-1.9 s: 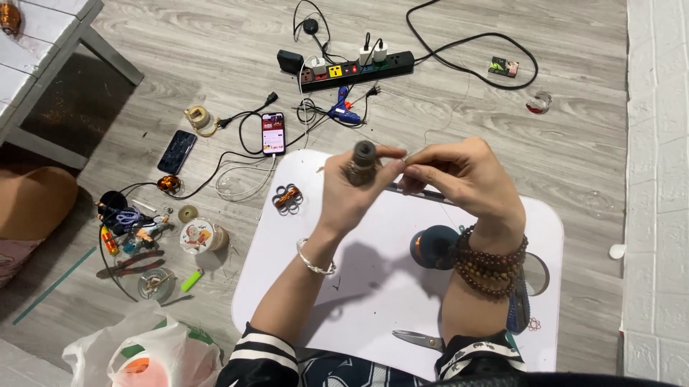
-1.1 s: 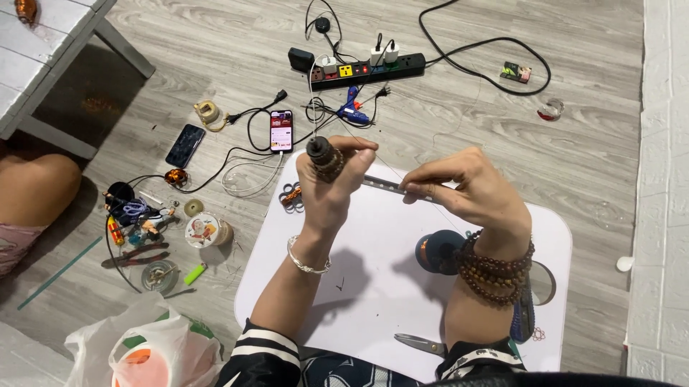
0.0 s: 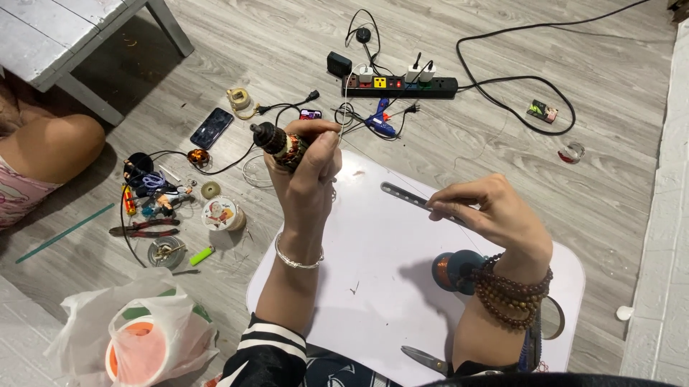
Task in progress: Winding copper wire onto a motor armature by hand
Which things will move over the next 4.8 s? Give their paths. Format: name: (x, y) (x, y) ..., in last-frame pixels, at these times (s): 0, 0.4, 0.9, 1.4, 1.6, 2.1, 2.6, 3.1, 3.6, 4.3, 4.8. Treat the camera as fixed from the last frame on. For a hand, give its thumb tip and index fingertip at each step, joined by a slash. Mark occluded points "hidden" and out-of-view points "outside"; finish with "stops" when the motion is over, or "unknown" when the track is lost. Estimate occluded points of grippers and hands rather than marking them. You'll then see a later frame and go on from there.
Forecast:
motor armature: (283, 147) (273, 147) (361, 144) (398, 150) (415, 156) (428, 165) (430, 161) (436, 165) (430, 167) (434, 174) (428, 170)
thin copper wire strand: (427, 201) (434, 202) (457, 179) (495, 145) (508, 153) (500, 170) (492, 173) (496, 172) (483, 178) (457, 186) (446, 188)
left hand: (330, 137)/(335, 128) (314, 132)/(317, 121) (399, 138)/(402, 130) (419, 175)/(425, 129) (409, 192)/(428, 125) (414, 169)/(442, 122) (419, 162)/(445, 123) (436, 185)/(457, 129) (429, 186)/(443, 145) (432, 194)/(444, 154) (428, 188)/(443, 152)
right hand: (436, 205)/(424, 206) (442, 204)/(430, 205) (463, 191)/(455, 189) (513, 157)/(512, 150) (528, 161)/(531, 154) (525, 178)/(532, 167) (517, 179)/(525, 169) (517, 173)/(527, 165) (490, 189)/(503, 183) (461, 193)/(475, 191) (447, 197)/(461, 193)

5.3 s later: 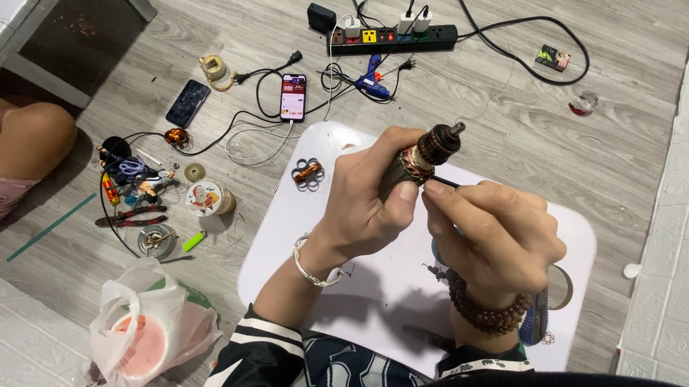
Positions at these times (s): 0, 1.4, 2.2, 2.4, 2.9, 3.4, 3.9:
motor armature: (411, 167) (406, 179) (428, 169) (426, 170) (424, 175) (416, 158) (419, 163)
thin copper wire strand: (423, 185) (429, 184) (453, 180) (450, 180) (444, 184) (445, 176) (447, 177)
left hand: (413, 189)/(431, 144) (387, 194)/(436, 167) (413, 189)/(438, 146) (412, 185)/(440, 144) (405, 189)/(436, 148) (400, 172)/(422, 131) (398, 177)/(426, 139)
right hand: (424, 194)/(435, 191) (433, 187)/(443, 179) (455, 177)/(470, 176) (456, 178)/(469, 177) (449, 184)/(473, 165) (457, 181)/(475, 176) (459, 180)/(477, 174)

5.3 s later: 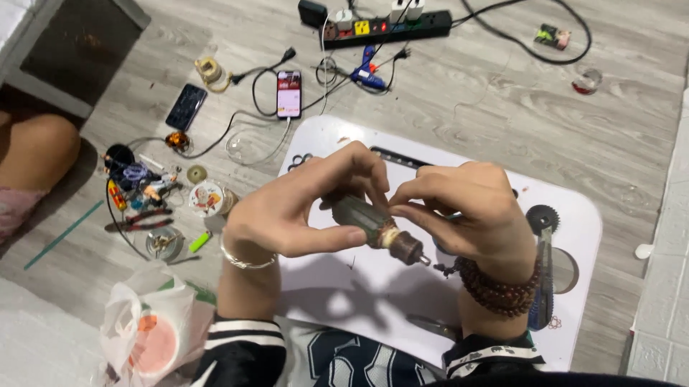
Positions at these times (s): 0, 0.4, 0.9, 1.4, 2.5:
motor armature: (371, 224) (357, 216) (356, 196) (358, 168) (359, 153)
thin copper wire strand: (389, 207) (372, 202) (368, 191) (370, 180) (379, 164)
left hand: (357, 239)/(378, 192) (353, 235)/(356, 184) (357, 208)/(353, 172) (360, 177)/(347, 147) (370, 168)/(353, 138)
right hand: (395, 216)/(400, 211) (382, 208)/(380, 199) (374, 195)/(377, 188) (377, 186)/(379, 178) (386, 175)/(387, 168)

